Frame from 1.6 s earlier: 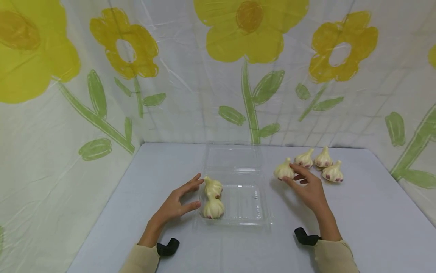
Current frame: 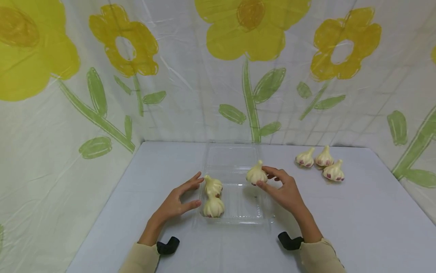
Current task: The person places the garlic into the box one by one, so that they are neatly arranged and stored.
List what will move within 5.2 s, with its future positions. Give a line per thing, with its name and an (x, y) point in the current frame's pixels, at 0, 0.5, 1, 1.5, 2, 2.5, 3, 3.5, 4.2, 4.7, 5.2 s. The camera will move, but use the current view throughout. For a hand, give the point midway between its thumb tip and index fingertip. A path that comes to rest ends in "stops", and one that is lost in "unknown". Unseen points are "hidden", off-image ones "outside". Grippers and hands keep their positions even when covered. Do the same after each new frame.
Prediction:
white garlic bulb: (256, 175) (251, 178) (238, 182) (234, 183) (231, 188) stops
right hand: (257, 176) (251, 179) (237, 183) (231, 184) (229, 188) (228, 189) (230, 189) (231, 188) (235, 182) (245, 181) (257, 175)

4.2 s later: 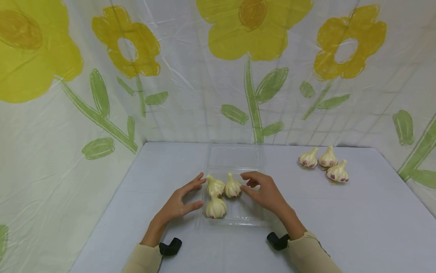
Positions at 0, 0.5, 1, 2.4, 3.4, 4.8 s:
right hand: (238, 183) (248, 181) (260, 176) (331, 168) (341, 175) (337, 173)

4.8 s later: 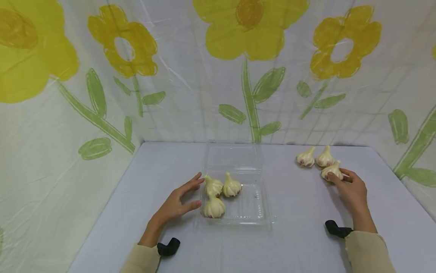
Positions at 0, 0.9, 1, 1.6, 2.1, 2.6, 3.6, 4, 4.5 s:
white garlic bulb: (332, 172) (331, 173) (330, 173) (330, 173) (320, 167) (302, 166) (279, 168) (265, 175) (248, 185)
right hand: (334, 172) (334, 173) (333, 173) (331, 171) (321, 167) (305, 166) (279, 167) (264, 174) (247, 184)

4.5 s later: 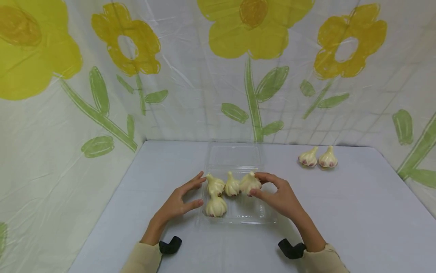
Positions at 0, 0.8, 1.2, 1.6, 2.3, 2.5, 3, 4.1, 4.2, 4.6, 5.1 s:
white garlic bulb: (250, 184) (239, 205) stops
right hand: (249, 183) (236, 204) (234, 206) (234, 205) (235, 202) (236, 200) (253, 182) (279, 173) (281, 173) (287, 175) (294, 175)

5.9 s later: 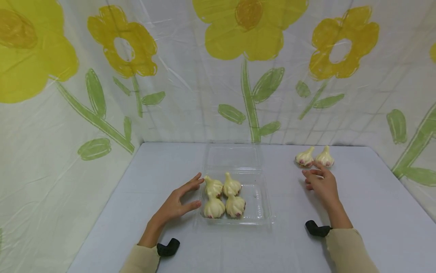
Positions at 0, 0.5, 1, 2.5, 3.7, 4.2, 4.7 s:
white garlic bulb: (305, 159) (305, 157) (302, 155) (301, 156) (291, 163) (287, 164) (282, 165)
right hand: (305, 165) (307, 159) (303, 156) (302, 157) (293, 164) (290, 166) (284, 167)

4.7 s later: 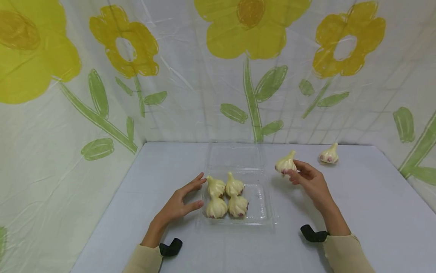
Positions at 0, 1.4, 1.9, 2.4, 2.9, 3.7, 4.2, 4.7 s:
white garlic bulb: (285, 165) (259, 179) (256, 180) (254, 184) stops
right hand: (287, 167) (261, 181) (257, 183) (252, 185) stops

